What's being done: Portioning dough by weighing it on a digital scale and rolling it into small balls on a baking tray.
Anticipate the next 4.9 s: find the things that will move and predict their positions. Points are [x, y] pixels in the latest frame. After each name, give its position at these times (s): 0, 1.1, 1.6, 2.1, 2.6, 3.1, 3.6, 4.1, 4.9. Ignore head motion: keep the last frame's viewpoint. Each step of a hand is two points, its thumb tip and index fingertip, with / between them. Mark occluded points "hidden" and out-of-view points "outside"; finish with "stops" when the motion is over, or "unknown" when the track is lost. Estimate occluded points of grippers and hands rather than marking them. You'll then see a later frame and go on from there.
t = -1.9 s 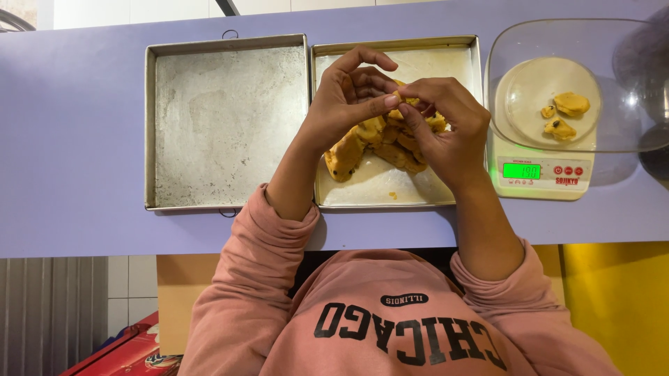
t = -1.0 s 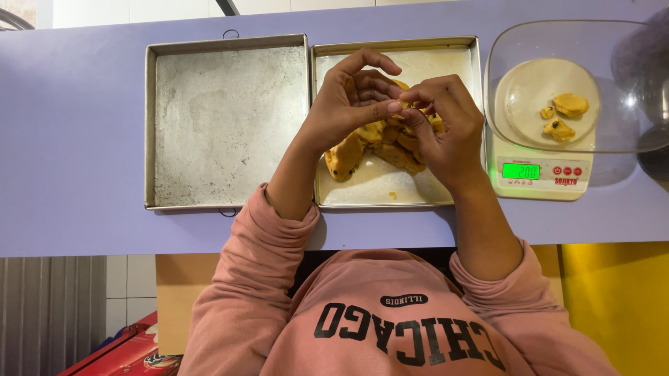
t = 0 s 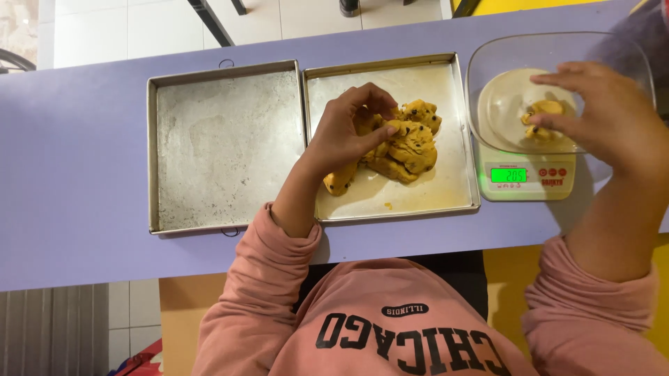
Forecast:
small yellow dough ball: [542, 115] [574, 47] [406, 94] [409, 88] [413, 82] [414, 83] [416, 85] [418, 95] [420, 111]
left hand: [397, 128]/[392, 113] [396, 128]/[391, 96] [351, 82]/[368, 71] [358, 87]/[369, 81] [355, 87]/[367, 82] [356, 88]/[368, 82] [357, 87]/[369, 81] [357, 89]/[369, 83] [364, 90]/[372, 85]
right hand: [532, 121]/[535, 79] [583, 44]/[584, 32] [410, 70]/[397, 72] [419, 54]/[426, 111] [421, 53]/[394, 64] [442, 46]/[440, 111] [425, 54]/[410, 71] [440, 59]/[435, 118] [432, 52]/[425, 101]

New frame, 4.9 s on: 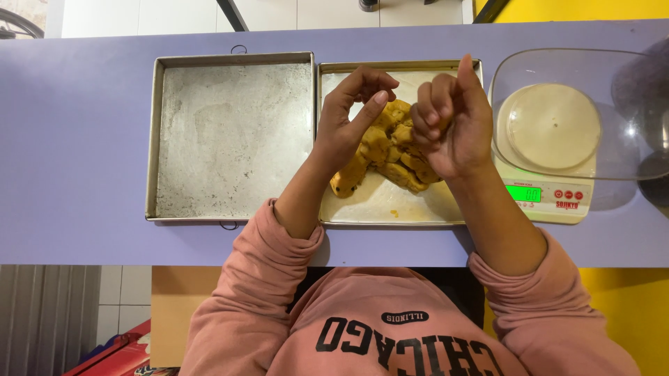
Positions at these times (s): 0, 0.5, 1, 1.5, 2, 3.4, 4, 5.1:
small yellow dough ball: [443, 122] [412, 98] hidden hidden hidden hidden [442, 93] hidden
right hand: [463, 60]/[449, 111] [428, 80]/[408, 68] [481, 62]/[460, 126] [462, 72]/[454, 129] [455, 77]/[453, 132] [453, 77]/[448, 126] [452, 67]/[441, 78] [482, 68]/[462, 122]

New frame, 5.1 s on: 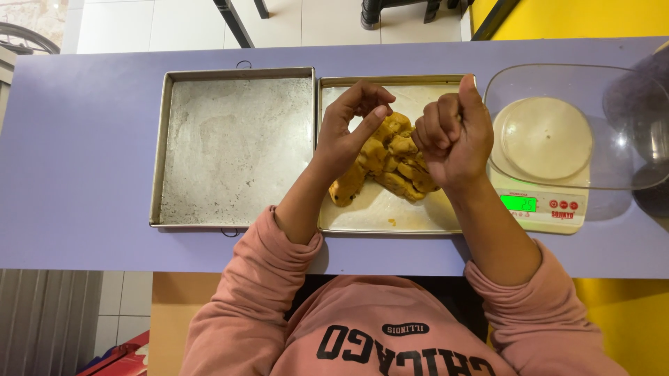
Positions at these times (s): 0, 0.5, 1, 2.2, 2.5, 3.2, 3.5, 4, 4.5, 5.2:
small yellow dough ball: hidden [429, 105] [435, 111] [438, 124] [435, 124] [427, 125] [423, 125] [400, 120] [380, 116] [384, 121]
left hand: [384, 107]/[393, 99] [381, 107]/[388, 103] [381, 107]/[388, 102] [378, 103]/[389, 97] [381, 107]/[391, 101] [417, 137]/[433, 116] [412, 137]/[425, 105] [392, 129]/[392, 102] [393, 130]/[394, 101] [390, 132]/[387, 111]
right hand: [471, 80]/[454, 132] [441, 78]/[427, 87] [437, 90]/[432, 90] [459, 89]/[440, 106] [476, 83]/[464, 138] [502, 90]/[469, 151] [428, 133]/[409, 110] [389, 123]/[374, 108] [387, 126]/[385, 128] [390, 133]/[390, 118]

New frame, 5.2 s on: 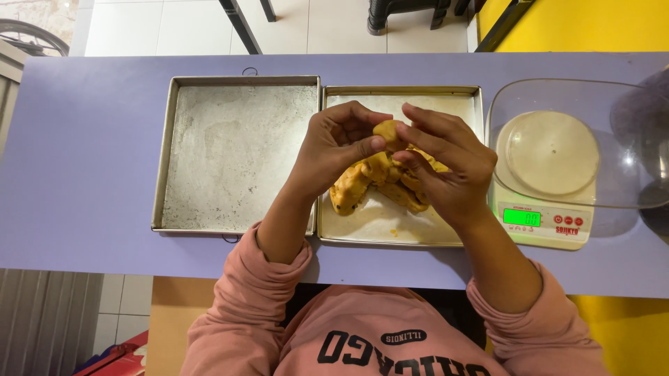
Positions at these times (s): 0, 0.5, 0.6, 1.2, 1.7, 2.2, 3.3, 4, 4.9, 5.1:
small yellow dough ball: [389, 135] [295, 83] [299, 88] [301, 87] stops
chocolate chip dough piece: hidden hidden hidden hidden hidden [396, 138] [434, 129] [442, 141] [462, 144] [437, 131]
left hand: [394, 144]/[392, 122] [294, 86]/[296, 71] [291, 92]/[297, 74] [330, 96]/[314, 59] [374, 116]/[386, 96] [400, 135]/[395, 109] [361, 114]/[384, 100] [361, 114]/[388, 110] stops
right hand: [394, 145]/[395, 131] [436, 122]/[460, 93] [430, 121]/[447, 97] [377, 183]/[366, 132] [379, 175]/[366, 153] [390, 147]/[382, 126] [434, 109]/[426, 104] [453, 97]/[438, 127] [475, 93]/[461, 148] [462, 102]/[432, 115]

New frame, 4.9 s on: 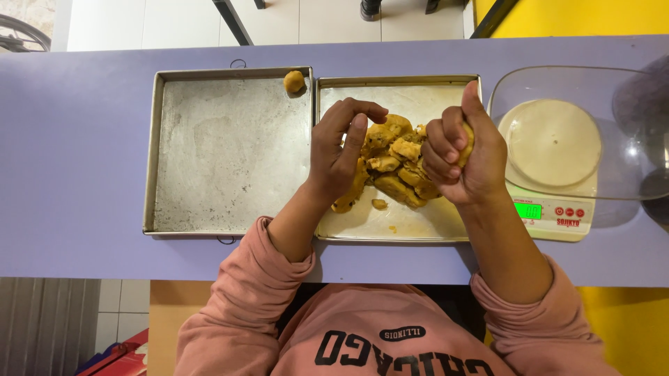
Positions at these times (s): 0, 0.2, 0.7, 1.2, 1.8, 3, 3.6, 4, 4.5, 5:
chocolate chip dough piece: [462, 142] [435, 129] [439, 123] [459, 139] [389, 125] [594, 98] [561, 146] stops
left hand: [354, 113]/[385, 111] [353, 112]/[384, 112] [358, 116]/[388, 116] [374, 127]/[391, 104] [391, 130]/[398, 112] [379, 129]/[397, 113] [385, 131]/[398, 116] [381, 125]/[391, 107] [371, 123]/[376, 110] [383, 119]/[385, 101]
right hand: [475, 88]/[460, 146] [461, 98]/[430, 111] [446, 102]/[433, 93] [488, 92]/[449, 130] [388, 138]/[386, 112] [584, 110]/[610, 83] [548, 118]/[573, 98] [401, 130]/[397, 85] [377, 139]/[388, 93] [380, 131]/[395, 92]

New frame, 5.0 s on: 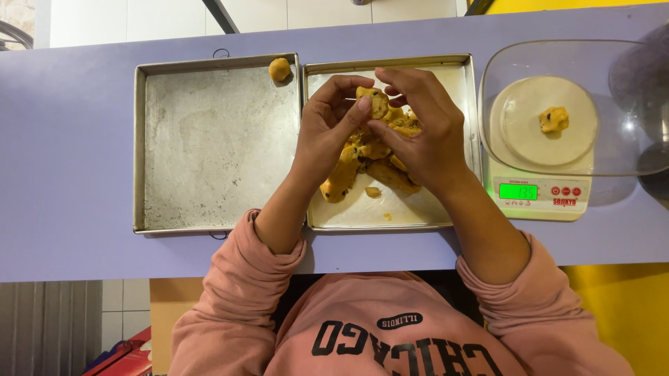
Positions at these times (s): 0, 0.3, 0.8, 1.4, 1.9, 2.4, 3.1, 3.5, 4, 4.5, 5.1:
small chocolate chip dough bit: hidden hidden hidden [408, 74] [402, 88] [394, 91] [450, 68] [588, 110] [578, 126] stops
left hand: [368, 101]/[371, 83] [368, 100]/[373, 86] [365, 96]/[376, 86] [360, 94]/[373, 87] [361, 95]/[375, 85] [362, 96]/[374, 86] [363, 98]/[372, 90] [365, 102]/[374, 92] [369, 104]/[378, 94] [367, 103]/[367, 91] [369, 104]/[368, 96]
right hand: [366, 114]/[379, 71] [371, 110]/[376, 85] [386, 98]/[387, 87] [405, 81]/[406, 60] [406, 81]/[400, 71] [400, 83]/[399, 75] [451, 79]/[473, 48] [586, 113]/[597, 96] [450, 92]/[447, 73] [372, 110]/[368, 86] [577, 112]/[582, 91]

